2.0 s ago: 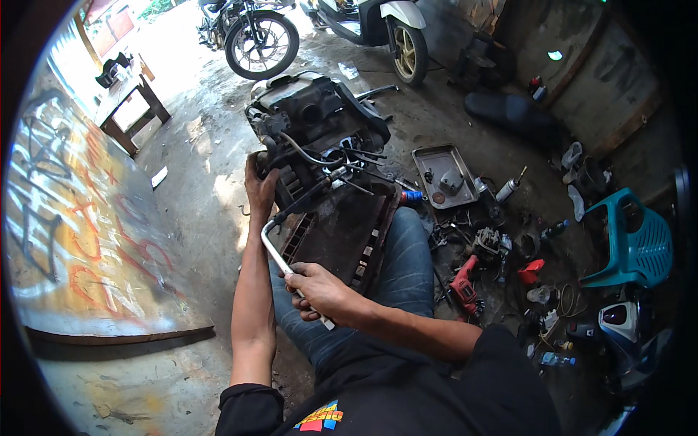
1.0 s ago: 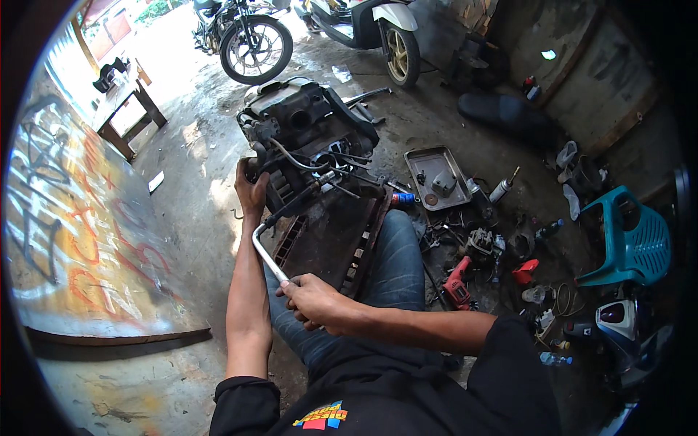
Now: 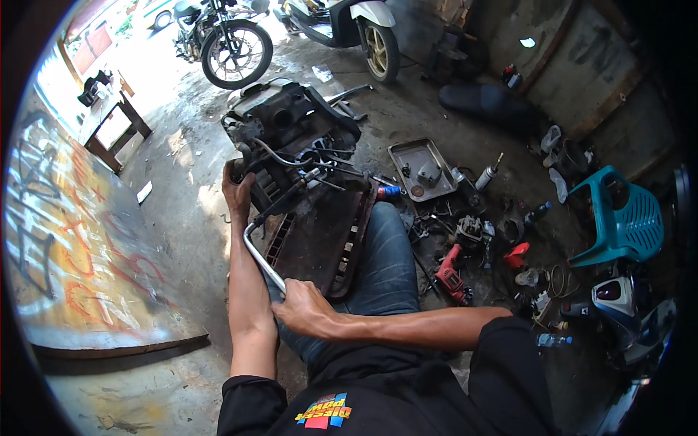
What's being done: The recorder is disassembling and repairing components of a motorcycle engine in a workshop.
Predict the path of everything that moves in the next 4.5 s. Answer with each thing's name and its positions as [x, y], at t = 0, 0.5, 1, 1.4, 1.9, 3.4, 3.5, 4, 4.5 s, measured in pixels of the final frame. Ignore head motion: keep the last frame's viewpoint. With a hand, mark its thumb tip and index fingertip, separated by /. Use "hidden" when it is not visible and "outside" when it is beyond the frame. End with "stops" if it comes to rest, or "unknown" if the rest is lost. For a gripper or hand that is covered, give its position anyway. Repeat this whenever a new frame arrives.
right hand: [279, 302]/[289, 297] [291, 309]/[294, 298] [287, 303]/[291, 291] [279, 292]/[285, 281] [285, 291]/[288, 288] [291, 301]/[300, 298] [291, 299]/[300, 297] [287, 299]/[297, 298] [278, 287]/[285, 300]

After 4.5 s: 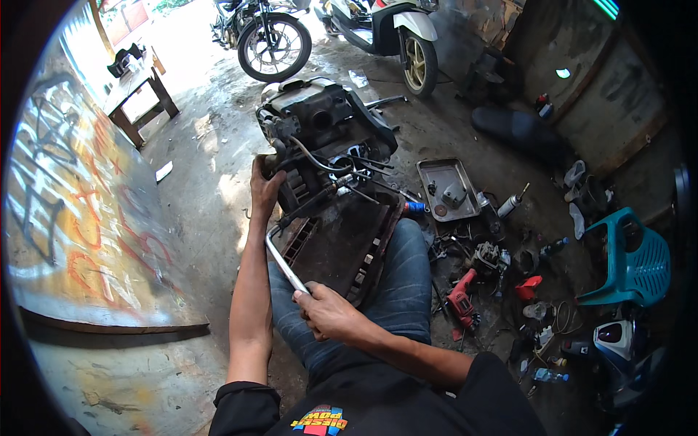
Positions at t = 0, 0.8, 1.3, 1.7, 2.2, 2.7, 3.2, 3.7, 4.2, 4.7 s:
right hand: [295, 292]/[300, 306] [285, 282]/[281, 292] [285, 285]/[289, 301] [289, 303]/[298, 305] [298, 312]/[299, 305] [299, 312]/[303, 303] [297, 311]/[304, 307] [293, 299]/[299, 306] [289, 304]/[300, 310] [294, 310]/[301, 307]

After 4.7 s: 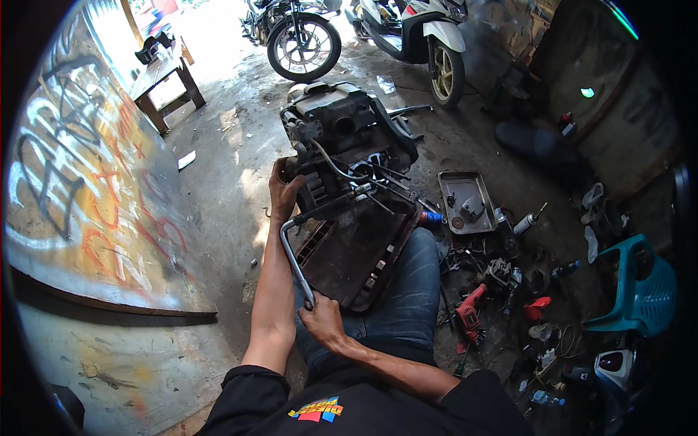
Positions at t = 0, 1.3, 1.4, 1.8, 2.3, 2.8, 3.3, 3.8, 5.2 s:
right hand: [302, 307]/[310, 306] [299, 285]/[307, 282] [301, 285]/[306, 282] [303, 291]/[305, 290] [307, 305]/[313, 297] [309, 307]/[321, 302] [308, 307]/[320, 306] [289, 290]/[285, 303] [299, 313]/[308, 306]

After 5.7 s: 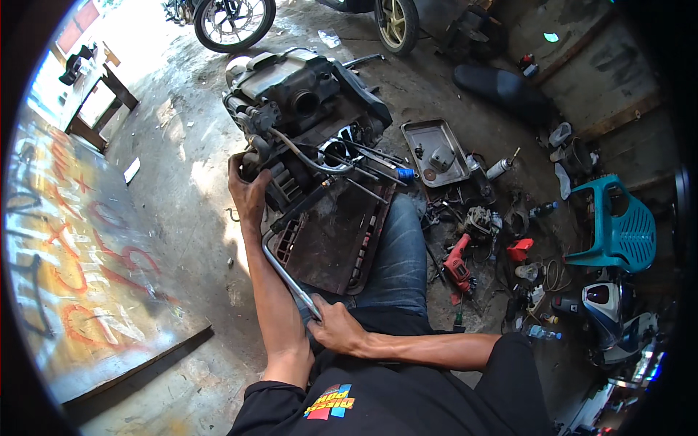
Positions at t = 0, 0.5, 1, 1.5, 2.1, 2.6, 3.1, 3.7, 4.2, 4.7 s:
silver L-shaped socket wrench with extension: [274, 263] [271, 259] [270, 261] [267, 260] [262, 258] [261, 257] [262, 259] [263, 265] [260, 265] [257, 263]
left hand: [266, 171]/[253, 158] [265, 174]/[253, 159] [263, 176]/[242, 158] [265, 182]/[257, 168] [250, 249]/[267, 196] [255, 232]/[264, 209] [286, 216]/[275, 206] [293, 208]/[277, 208] [291, 211]/[270, 216] [292, 212]/[279, 208]
right hand: [311, 321]/[313, 304] [302, 304]/[306, 292] [295, 291]/[302, 288] [292, 290]/[297, 290] [287, 290]/[291, 292] [285, 290]/[289, 286] [282, 290]/[286, 289] [277, 289]/[282, 293] [274, 292]/[278, 287] [268, 282]/[272, 274]

